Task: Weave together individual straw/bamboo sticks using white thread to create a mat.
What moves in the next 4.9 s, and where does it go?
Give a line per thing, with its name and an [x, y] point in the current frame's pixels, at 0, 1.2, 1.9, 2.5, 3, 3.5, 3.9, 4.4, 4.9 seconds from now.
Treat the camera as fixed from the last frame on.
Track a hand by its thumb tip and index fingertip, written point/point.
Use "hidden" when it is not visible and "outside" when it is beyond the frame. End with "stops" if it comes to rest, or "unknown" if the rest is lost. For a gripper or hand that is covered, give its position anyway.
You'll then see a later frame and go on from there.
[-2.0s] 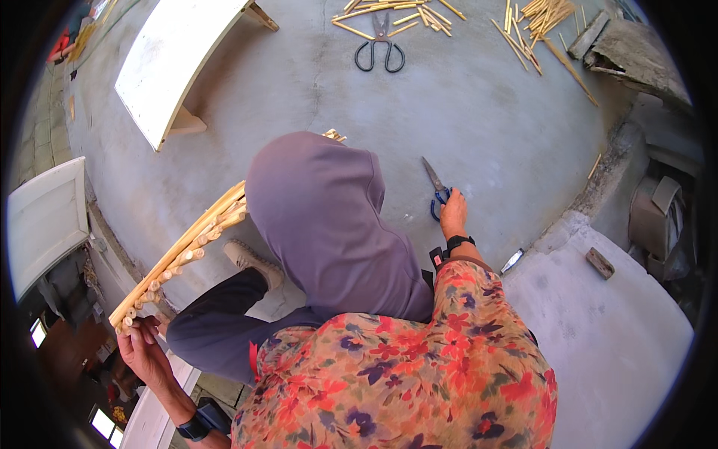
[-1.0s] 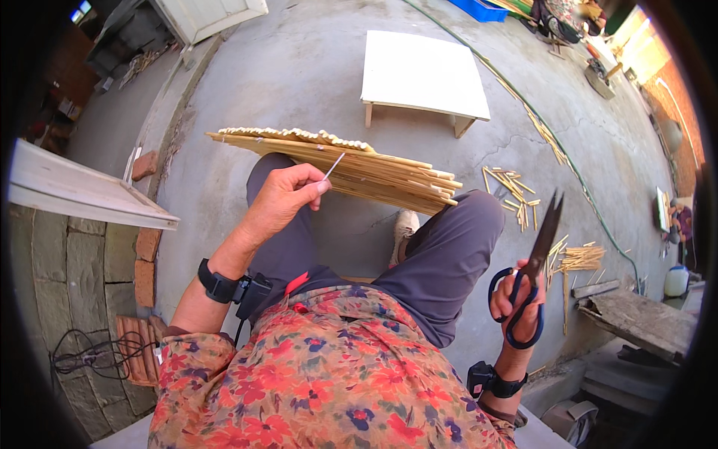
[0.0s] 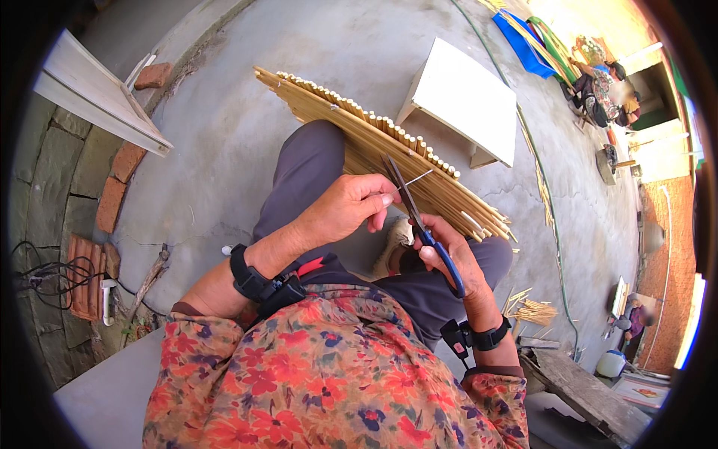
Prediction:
blue-handled scissors: [424, 231] [429, 228] [428, 226] [430, 228] [452, 227] [474, 319] [399, 323] [385, 325] hidden
left hand: [390, 195]/[397, 202] [394, 199]/[404, 206] [395, 202]/[406, 209] [396, 204]/[406, 212] [375, 226]/[383, 232] [350, 221]/[353, 220] [331, 214]/[335, 212] [348, 220]/[352, 215] [427, 252]/[425, 248]
right hand: [415, 248]/[413, 218] [424, 249]/[417, 228] [429, 246]/[415, 219] [433, 254]/[415, 221] [456, 271]/[442, 221] [465, 309]/[473, 311] [393, 322]/[402, 327] [387, 321]/[391, 321] [457, 287]/[472, 283]

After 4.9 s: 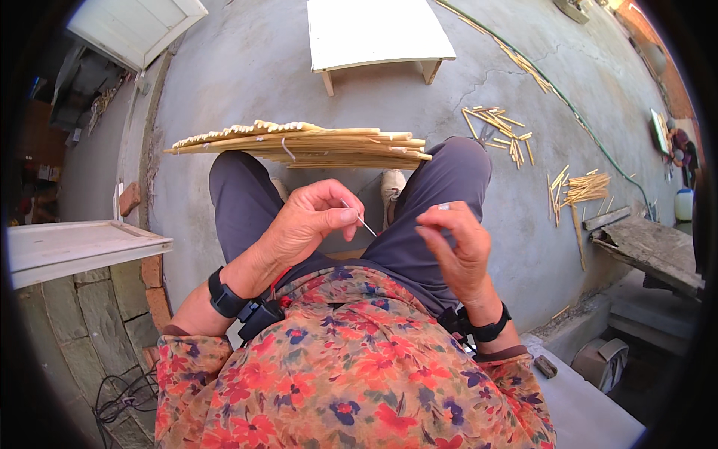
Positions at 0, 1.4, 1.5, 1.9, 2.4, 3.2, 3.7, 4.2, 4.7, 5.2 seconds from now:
sewing needle: [366, 226] [354, 287] [351, 285] [351, 284] hidden hidden hidden hidden hidden hidden
left hand: [351, 211]/[350, 208] [334, 287]/[335, 283] [333, 280]/[333, 279] [331, 278]/[333, 276] [333, 273]/[334, 274] [339, 262]/[342, 261] [304, 153]/[311, 139] [322, 140]/[332, 135] [324, 127]/[329, 131] [325, 130]/[334, 132]
right hand: [425, 225]/[432, 213] [372, 287]/[367, 280] [368, 285]/[363, 278] [365, 282]/[360, 275] [351, 281]/[349, 275] [349, 273]/[353, 262] [329, 164]/[331, 147] [340, 160]/[349, 159] [350, 133]/[337, 127] [345, 154]/[343, 134]

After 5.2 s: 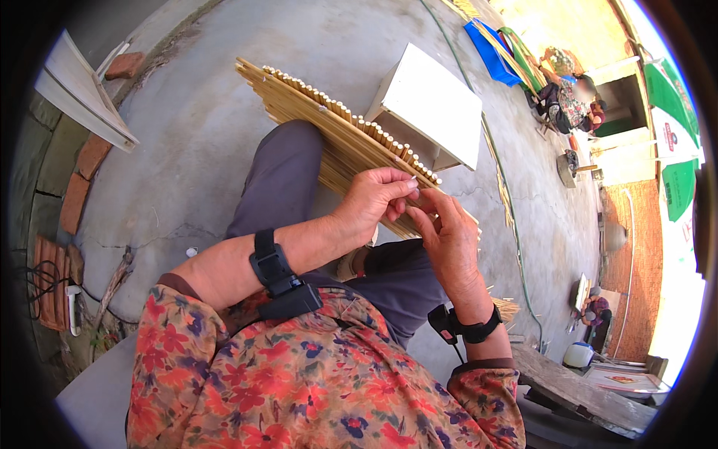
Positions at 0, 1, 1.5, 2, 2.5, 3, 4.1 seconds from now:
right hand: [416, 208]/[425, 194] [436, 194]/[433, 183] [431, 180]/[432, 174] [431, 177]/[433, 170] [434, 182]/[434, 170] [432, 182]/[436, 177] [418, 189]/[416, 184]

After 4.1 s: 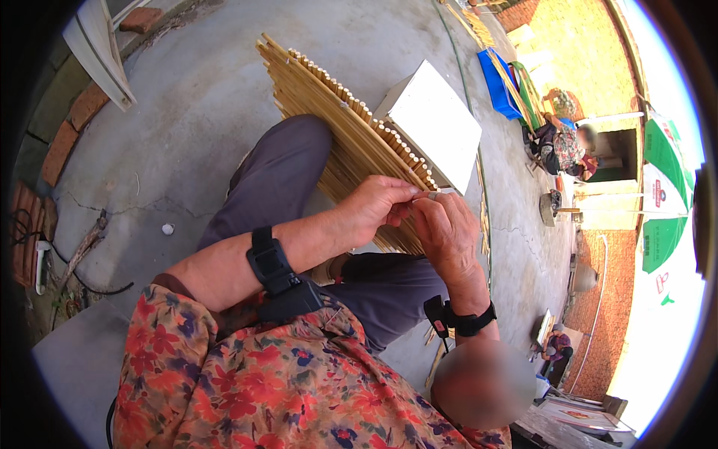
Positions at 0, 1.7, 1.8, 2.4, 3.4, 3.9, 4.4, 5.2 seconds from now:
white thread: [424, 193] hidden hidden [411, 210] [424, 200] [422, 190] stops
left hand: [414, 183]/[422, 193] [413, 211]/[421, 213] [413, 211]/[421, 214] [413, 193]/[418, 198] [417, 194]/[421, 196] [419, 191]/[418, 190] stops
right hand: [418, 206]/[419, 201] [413, 192]/[419, 182] [413, 192]/[420, 182] [413, 229]/[428, 216] [441, 213]/[441, 206] [433, 197]/[434, 195] [431, 195]/[440, 193] [435, 202]/[431, 187]

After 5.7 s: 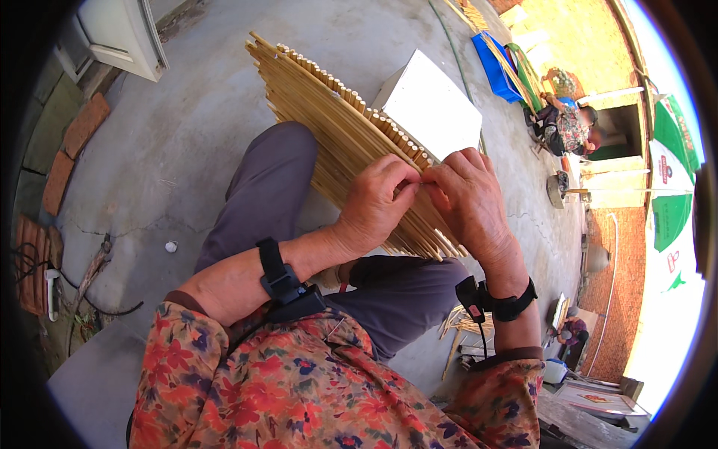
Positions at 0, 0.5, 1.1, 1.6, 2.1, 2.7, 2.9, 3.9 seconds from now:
white thread: [422, 184] [417, 174] [420, 171] [422, 170] [425, 171] [433, 174] stops
left hand: [412, 182]/[413, 177] [406, 171]/[407, 164] [413, 175]/[414, 161] [414, 169]/[414, 162] [418, 170]/[418, 170] [426, 175]/[426, 172] stops
right hand: [435, 186]/[434, 176] [422, 178]/[424, 169] [429, 178]/[432, 166] [428, 175]/[432, 164] [440, 176]/[442, 164] [439, 180]/[442, 171] stops

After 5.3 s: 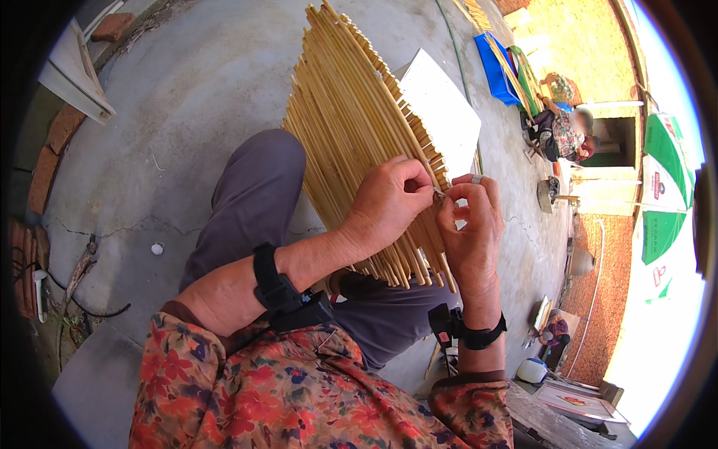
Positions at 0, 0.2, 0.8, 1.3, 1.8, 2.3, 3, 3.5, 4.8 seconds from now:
woven straw stick mat: [360, 152] [361, 152] [362, 152] [362, 152] [362, 151] [364, 156] [363, 155] [364, 158] [342, 173]
white thread: [439, 195] [439, 196] [441, 195] [438, 194] [438, 196] [445, 202] [438, 206] [424, 198] [355, 217]
left hand: [426, 187]/[423, 185] [427, 189]/[425, 187] [431, 189]/[427, 189] [429, 188]/[424, 187] [429, 190]/[421, 179] [434, 194]/[425, 189] [432, 199]/[437, 191] [419, 195]/[418, 191] [344, 141]/[350, 172]
right hand: [447, 196]/[454, 190] [445, 198]/[455, 192] [447, 198]/[453, 192] [445, 196]/[452, 192] [444, 196]/[452, 192] [451, 205]/[459, 201] [452, 202]/[455, 193] [432, 204]/[444, 188] [399, 271]/[429, 221]

